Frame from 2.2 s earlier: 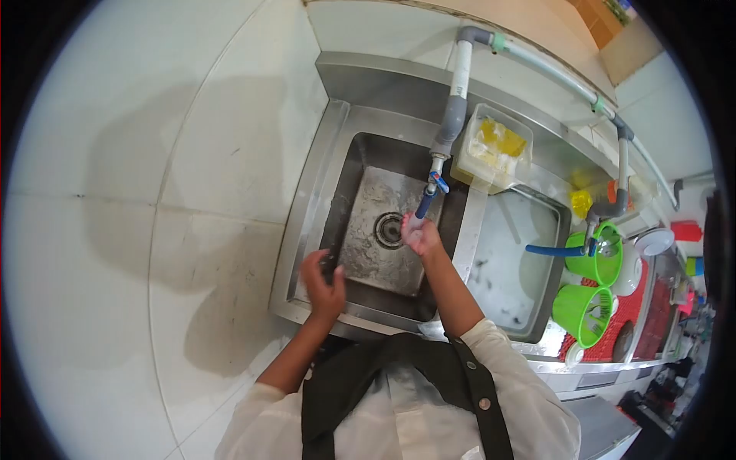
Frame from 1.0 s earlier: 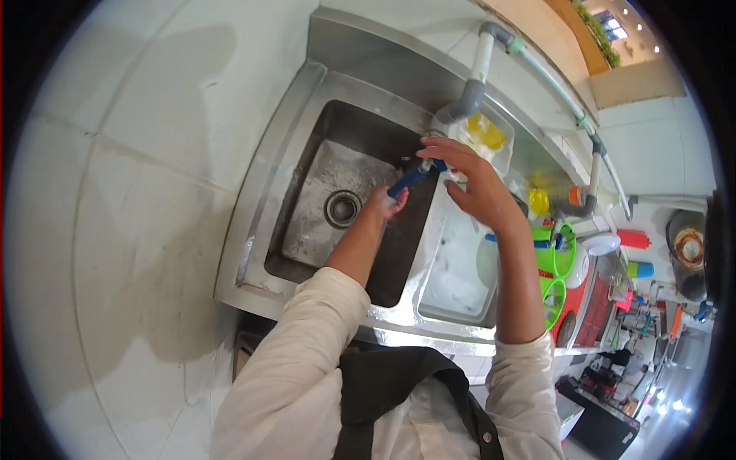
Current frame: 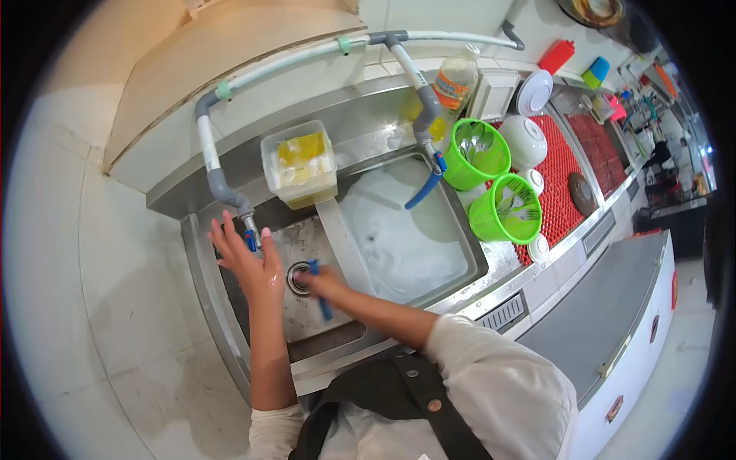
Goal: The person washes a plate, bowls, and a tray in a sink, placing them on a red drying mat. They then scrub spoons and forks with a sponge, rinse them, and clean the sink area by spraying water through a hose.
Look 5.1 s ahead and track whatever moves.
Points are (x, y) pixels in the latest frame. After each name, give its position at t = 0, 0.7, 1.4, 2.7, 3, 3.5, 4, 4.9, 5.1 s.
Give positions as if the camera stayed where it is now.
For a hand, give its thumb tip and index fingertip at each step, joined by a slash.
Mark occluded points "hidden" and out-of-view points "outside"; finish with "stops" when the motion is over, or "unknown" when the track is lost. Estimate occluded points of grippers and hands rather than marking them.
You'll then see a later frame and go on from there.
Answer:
shorter blue hose: (320, 290) hidden hidden (269, 247) (268, 246) (392, 222) (429, 189) (432, 182) (436, 186)
longer blue hose: (424, 191) (425, 200) (426, 209) (202, 246) (213, 219) (209, 285) (428, 127) (429, 141) (343, 250)
left hand: (261, 230)/(227, 218) (453, 157)/(413, 126) (450, 141)/(414, 117) (225, 248)/(215, 250) (227, 217)/(228, 229) (215, 274)/(215, 275) (444, 147)/(427, 145) (442, 148)/(428, 147) (354, 250)/(349, 251)
right hand: (298, 276)/(307, 281) (428, 176)/(430, 175) (418, 199)/(423, 209) (248, 254)/(260, 257) (250, 248)/(255, 250) (382, 197)/(382, 213) (418, 185)/(424, 196) (430, 183)/(441, 162) (444, 217)/(453, 198)

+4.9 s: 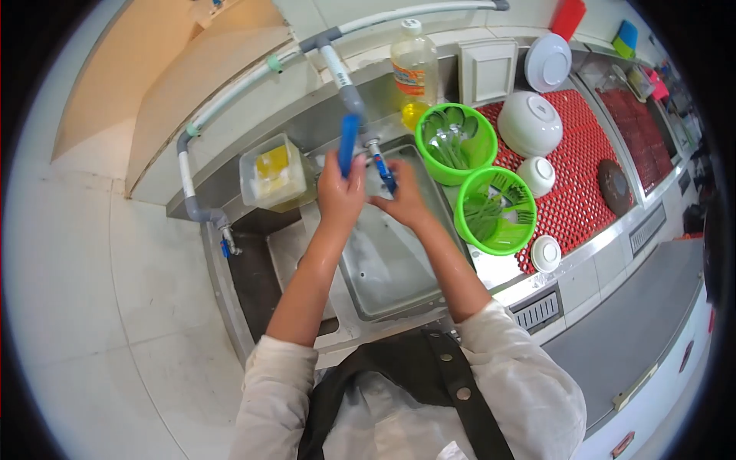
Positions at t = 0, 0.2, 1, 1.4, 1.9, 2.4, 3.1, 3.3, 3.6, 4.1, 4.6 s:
longer blue hose: (347, 152) (294, 258) (257, 250) (264, 248) (266, 246) (261, 246) (250, 249) (246, 250) (247, 254) (250, 260) (238, 268)
left hand: (359, 157)/(349, 158) (301, 259)/(300, 258) (253, 246)/(259, 249) (259, 245)/(262, 246) (261, 243)/(262, 243) (256, 243)/(259, 246) (235, 240)/(241, 242) (237, 241)/(241, 242) (248, 268)/(233, 256) (225, 345)/(217, 337) (243, 362)/(239, 354)
right hand: (379, 189)/(391, 164) (384, 228)/(394, 207) (189, 250)/(194, 253) (198, 243)/(203, 247) (200, 242)/(206, 246) (199, 243)/(204, 246) (200, 239)/(207, 239) (192, 248)/(200, 243) (221, 255)/(230, 248) (255, 272)/(257, 249) (232, 270)/(232, 271)

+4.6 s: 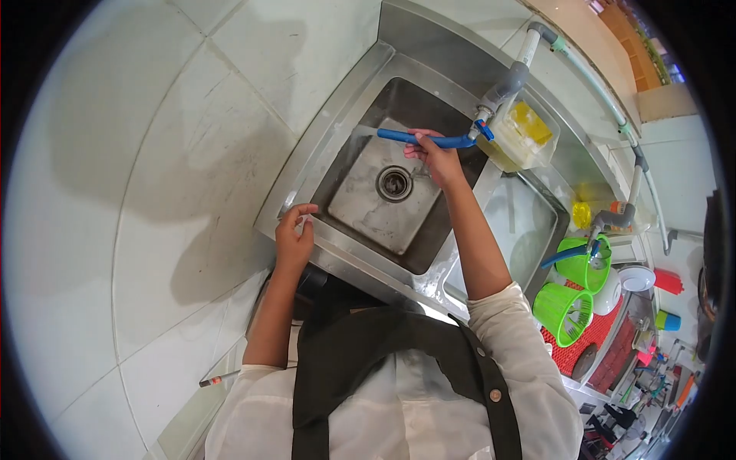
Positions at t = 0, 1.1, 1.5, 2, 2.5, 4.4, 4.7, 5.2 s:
longer blue hose: (424, 139) (430, 166) (444, 177) (459, 175) (465, 172) (453, 157) stops
left hand: (307, 221)/(312, 208) (387, 248)/(359, 230) (396, 276)/(366, 260) (463, 254)/(471, 229) (456, 284)/(472, 269) (428, 286)/(441, 280) (339, 269)/(346, 255) (317, 284)/(324, 278)
right hand: (420, 133)/(411, 130) (423, 163)/(417, 172) (435, 178)/(436, 186) (453, 177)/(457, 178) (461, 173)/(466, 174) (418, 245)/(411, 245) (455, 179)/(448, 174) (428, 170)/(425, 169)

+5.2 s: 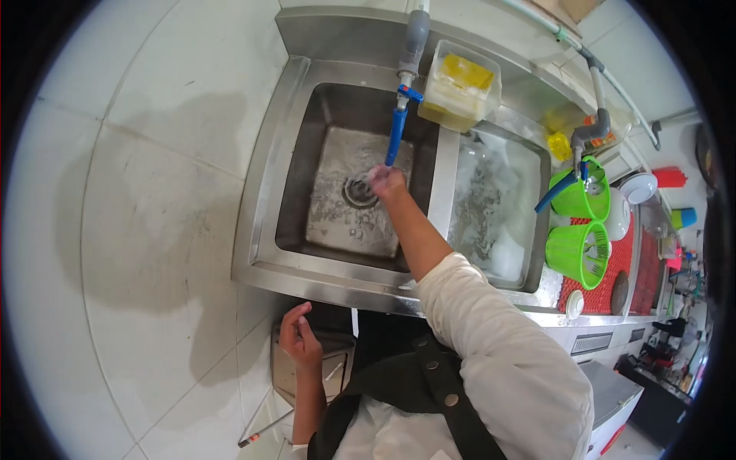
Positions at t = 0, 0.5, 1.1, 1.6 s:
left hand: (301, 317)/(305, 308) (370, 166)/(378, 165) (336, 146)/(335, 158) (272, 243)/(286, 239)
right hand: (385, 163)/(382, 163) (407, 97)/(394, 112) (409, 104)/(400, 92) (454, 242)/(443, 230)

